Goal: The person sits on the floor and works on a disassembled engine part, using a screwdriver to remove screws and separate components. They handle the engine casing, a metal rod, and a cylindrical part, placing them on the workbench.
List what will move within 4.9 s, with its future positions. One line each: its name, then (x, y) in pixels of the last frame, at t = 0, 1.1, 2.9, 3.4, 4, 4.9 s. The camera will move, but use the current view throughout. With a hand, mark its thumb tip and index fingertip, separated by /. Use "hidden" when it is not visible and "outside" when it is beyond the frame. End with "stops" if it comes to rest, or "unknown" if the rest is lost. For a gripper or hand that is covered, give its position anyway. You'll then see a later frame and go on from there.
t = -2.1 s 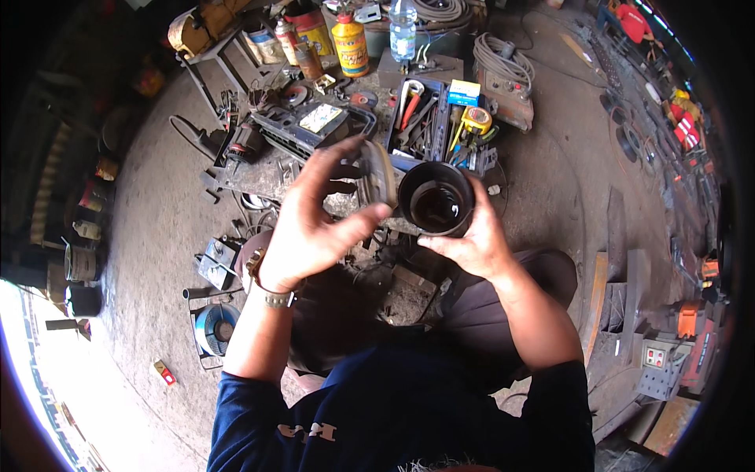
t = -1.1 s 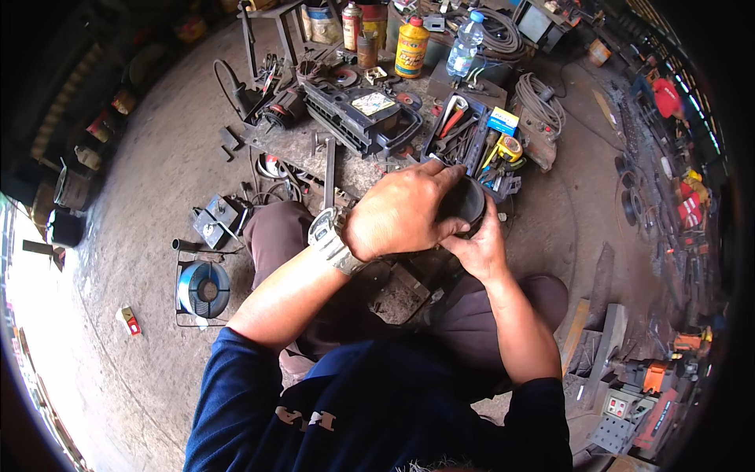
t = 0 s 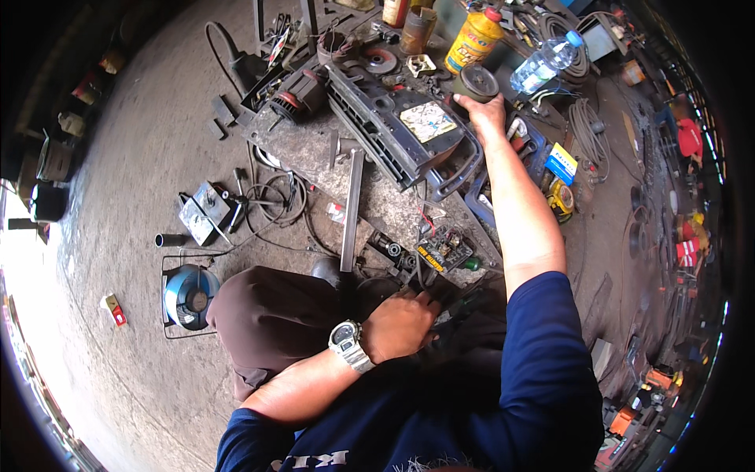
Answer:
dark round can: (474, 86) (486, 101) stops
round can lid: (479, 80) (493, 91) stops
blue and silver drill motor: hidden (526, 410) (580, 385) (669, 418) (561, 362) (531, 354)
left hand: (432, 336)/(431, 308) (395, 311)/(397, 291) (445, 296)/(447, 283) (561, 314)/(570, 293) (544, 244)/(552, 264) (508, 222)/(542, 235)
right hand: (457, 97)/(484, 89) (620, 384)/(637, 372) (544, 368)/(552, 358) (639, 336)/(656, 322) (527, 326)/(512, 302) (551, 318)/(531, 286)

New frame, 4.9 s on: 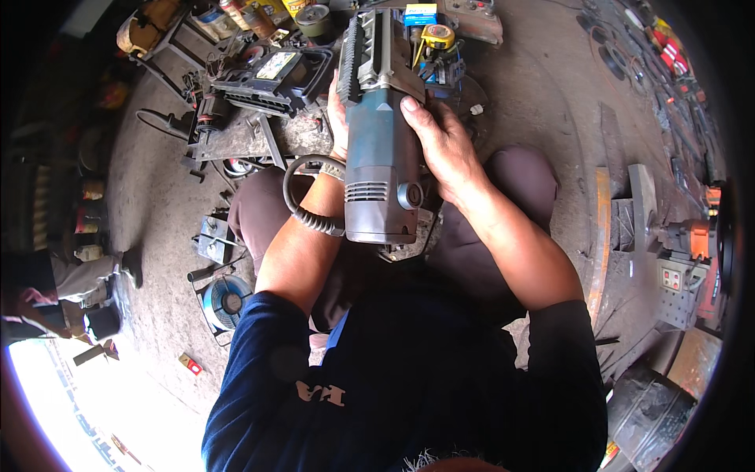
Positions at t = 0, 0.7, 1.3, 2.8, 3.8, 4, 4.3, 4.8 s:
blue and silver drill motor: (381, 127) (397, 131) (397, 133) (368, 168) (341, 175) (343, 170) (341, 171) (346, 166)
left hand: (334, 73)/(383, 61) (345, 66)/(392, 65) (336, 76)/(388, 64) (337, 139)/(385, 129) (330, 154)/(361, 151) (334, 147)/(363, 143) stops
right hand: (407, 98)/(399, 99) (438, 99)/(408, 99) (446, 97)/(410, 95) (413, 125)/(388, 147) (342, 99)/(335, 88) (347, 103)/(339, 91) (344, 101)/(345, 95) (355, 98)/(348, 90)

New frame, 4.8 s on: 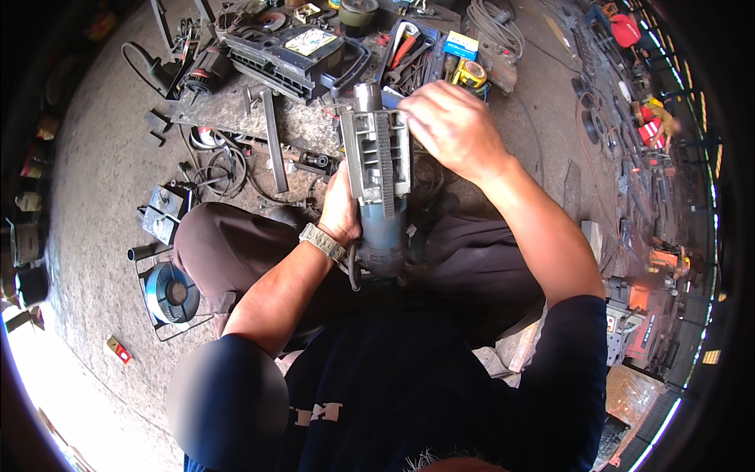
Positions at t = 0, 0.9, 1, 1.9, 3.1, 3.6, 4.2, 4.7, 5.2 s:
blue and silver drill motor: (379, 183) (390, 187) (392, 185) (393, 183) (461, 233) (448, 213) (446, 112) (468, 152) (448, 125)
left hand: (351, 152)/(379, 155) (361, 153)/(386, 154) (362, 151)/(388, 151) (359, 150)/(381, 151) (448, 194)/(489, 220) (452, 180)/(480, 203) (411, 64)/(436, 77) (437, 123)/(448, 126) (414, 97)/(432, 105)
right hand: (411, 116)/(409, 106) (396, 129)/(400, 111) (395, 128)/(397, 112) (478, 99)/(488, 94) (479, 171)/(474, 168) (466, 154)/(469, 135) (459, 119)/(459, 94) (505, 137)/(473, 118) (479, 109)/(450, 95)

